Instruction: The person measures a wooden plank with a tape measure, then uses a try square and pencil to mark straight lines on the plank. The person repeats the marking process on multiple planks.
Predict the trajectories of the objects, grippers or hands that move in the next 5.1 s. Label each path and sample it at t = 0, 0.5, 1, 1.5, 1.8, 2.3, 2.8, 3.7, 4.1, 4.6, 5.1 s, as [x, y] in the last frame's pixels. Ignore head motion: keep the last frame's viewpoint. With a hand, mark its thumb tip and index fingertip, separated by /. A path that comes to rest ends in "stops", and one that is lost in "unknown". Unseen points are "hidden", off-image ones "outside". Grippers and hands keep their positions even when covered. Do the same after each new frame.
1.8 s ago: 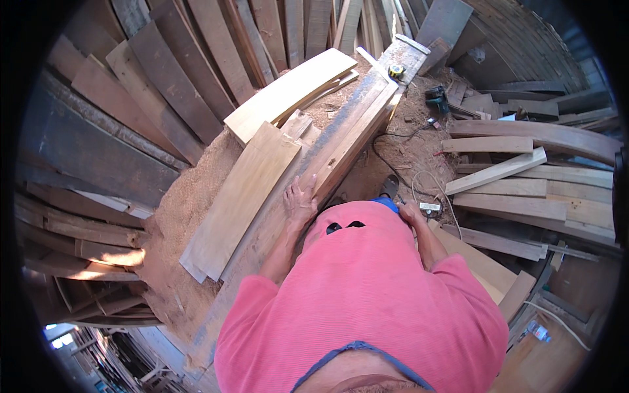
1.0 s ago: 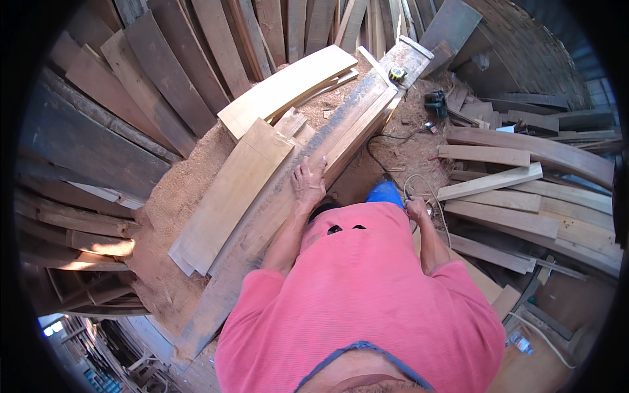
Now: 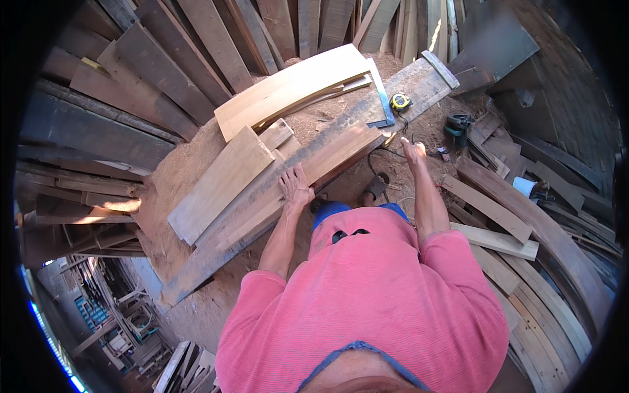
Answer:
metal try square with black handle: [382, 96] [382, 96] [384, 97] [379, 113] [379, 112] [333, 138] [268, 178] [287, 182] [296, 179] [291, 181] [281, 172]
black pencil: [412, 140] [411, 137] [411, 133] [411, 129] [419, 134] [398, 157] [355, 181] [345, 189] [355, 188] [344, 190] [333, 191]
left hand: [310, 188]/[298, 163] [312, 194]/[299, 171] [318, 191]/[303, 165] [313, 190]/[303, 167] [311, 192]/[300, 165] [291, 192]/[287, 179] [295, 193]/[290, 181] [301, 192]/[293, 164] [303, 193]/[308, 173] [304, 193]/[305, 177] [315, 205]/[304, 170]
right hand: [402, 137]/[409, 149] [385, 121]/[401, 133] [400, 128]/[402, 135] [403, 143]/[403, 141] [409, 143]/[408, 142] [382, 163]/[383, 160] [343, 189]/[342, 186] [333, 195]/[333, 193] [343, 186]/[344, 190] [332, 192]/[331, 191] [323, 193]/[323, 192]

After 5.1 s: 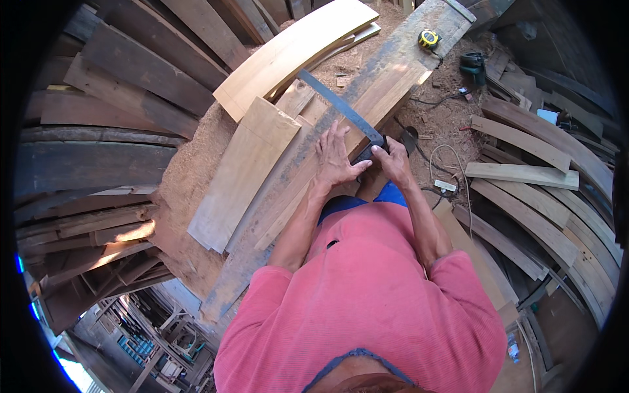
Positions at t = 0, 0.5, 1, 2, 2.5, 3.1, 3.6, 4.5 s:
metal try square with black handle: [350, 114] [340, 112] [340, 110] [337, 108] [338, 108] [323, 130] [328, 124] [328, 123]
black pencil: [385, 143] [381, 139] [382, 138] [381, 127] [386, 129] [368, 156] [372, 153] [373, 152]
left hand: [367, 165]/[346, 126] [361, 158]/[364, 132] [363, 158]/[366, 132] [363, 155]/[367, 132] [363, 156]/[367, 131] [350, 176]/[345, 146] [352, 171]/[354, 146] [353, 169]/[355, 144]
right hand: [374, 148]/[373, 148] [365, 144]/[364, 144] [366, 144]/[367, 143] [375, 127]/[374, 122] [377, 128]/[376, 128] [356, 159]/[352, 165] [360, 152]/[355, 155] [363, 153]/[359, 157]

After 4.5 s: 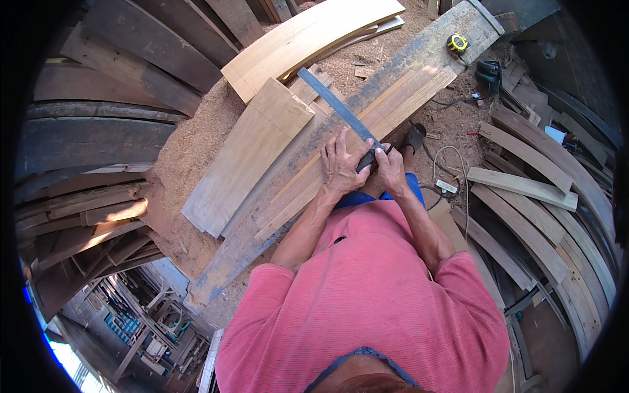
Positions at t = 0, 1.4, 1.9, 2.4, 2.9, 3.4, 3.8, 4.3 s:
black pencil: [388, 149] [399, 147] [397, 147] [383, 149] [385, 148] [384, 147] [391, 144] [416, 136]
right hand: [378, 149]/[373, 153] [392, 148]/[389, 142] [389, 147]/[386, 142] [374, 150]/[372, 156] [376, 149]/[376, 157] [375, 149]/[375, 157] [384, 144]/[380, 149] [406, 125]/[402, 121]

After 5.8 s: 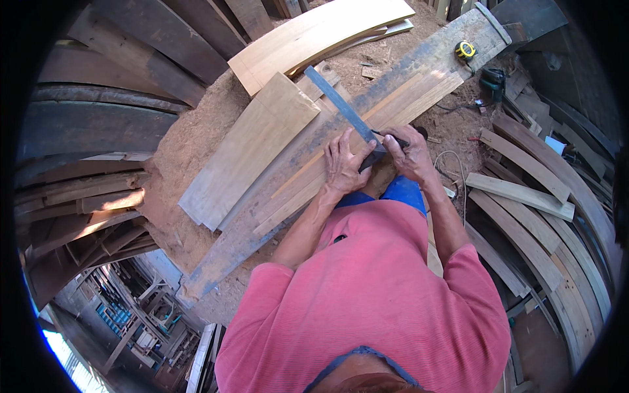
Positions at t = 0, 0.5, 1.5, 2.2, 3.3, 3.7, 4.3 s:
metal try square with black handle: [349, 114] [349, 116] [300, 117] [296, 214] [291, 223] stops
black pencil: [392, 138] [388, 153] [334, 62] [272, 170] [266, 185] [266, 184] [242, 185]
left hand: [367, 170]/[376, 144] [369, 169]/[368, 140] [385, 157]/[357, 140] [301, 174]/[269, 190] [290, 174]/[260, 197] [290, 173]/[262, 197] [286, 175]/[264, 189]
right hand: [387, 137]/[384, 134] [379, 152]/[374, 157] [333, 77]/[329, 77] [277, 177]/[279, 173] [270, 191]/[272, 186] [269, 191]/[272, 186] [245, 193]/[245, 188]

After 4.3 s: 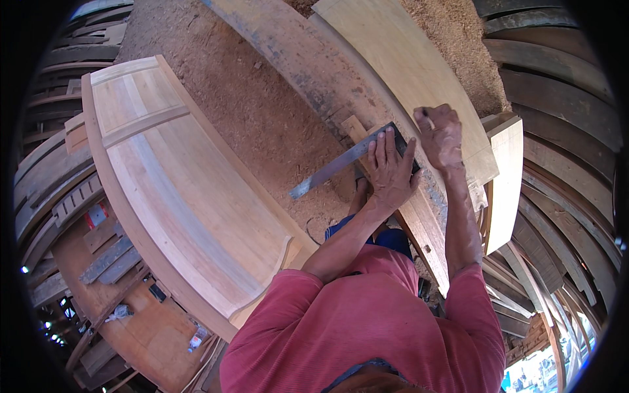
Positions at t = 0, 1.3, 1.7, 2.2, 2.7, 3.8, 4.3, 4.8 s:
metal try square with black handle: [349, 156] [349, 156] [351, 163] [359, 173] stops
black pencil: [426, 115] [396, 116] [405, 140] [414, 152] [416, 153] [415, 153] [415, 154] [444, 128]
left hand: [419, 170]/[409, 139] [419, 170]/[414, 142] [419, 180]/[415, 152] [423, 190]/[422, 168] [423, 187]/[420, 168] [424, 186]/[419, 164] [424, 185]/[420, 163] [426, 187]/[423, 166]
right hand: [416, 117]/[418, 115] [400, 114]/[397, 107] [405, 145]/[402, 141] [409, 160]/[405, 151] [410, 161]/[406, 154] [409, 160]/[406, 154] [409, 159]/[406, 155] [438, 131]/[440, 124]

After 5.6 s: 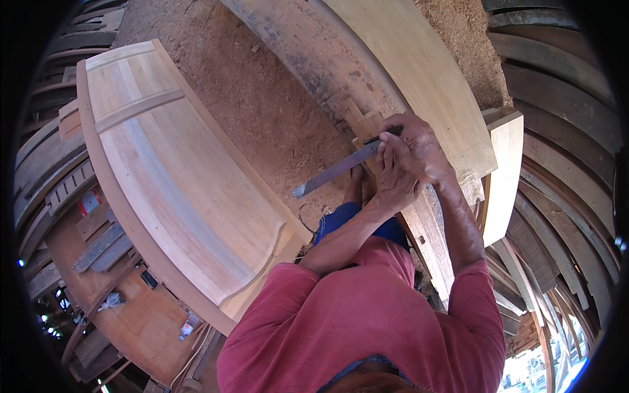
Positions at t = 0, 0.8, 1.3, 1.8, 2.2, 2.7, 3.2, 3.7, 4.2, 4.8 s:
black pencil: [383, 136] [426, 111] [414, 143] [415, 144] [415, 143] [415, 143] [415, 143] [417, 142] [422, 126] [416, 140]
left hand: [424, 177]/[415, 145] [424, 175]/[423, 150] [421, 182]/[421, 157] [422, 178]/[419, 155] [420, 177]/[419, 156] [421, 177]/[418, 156] [422, 177]/[417, 155] [423, 177]/[418, 155] stops
right hand: [384, 137]/[384, 132] [415, 117]/[415, 111] [407, 150]/[404, 145] [407, 149]/[405, 146] [406, 148]/[403, 144] [406, 148]/[404, 143] [406, 148]/[404, 144] [414, 142]/[412, 138] [409, 127]/[404, 121] [409, 144]/[408, 141]

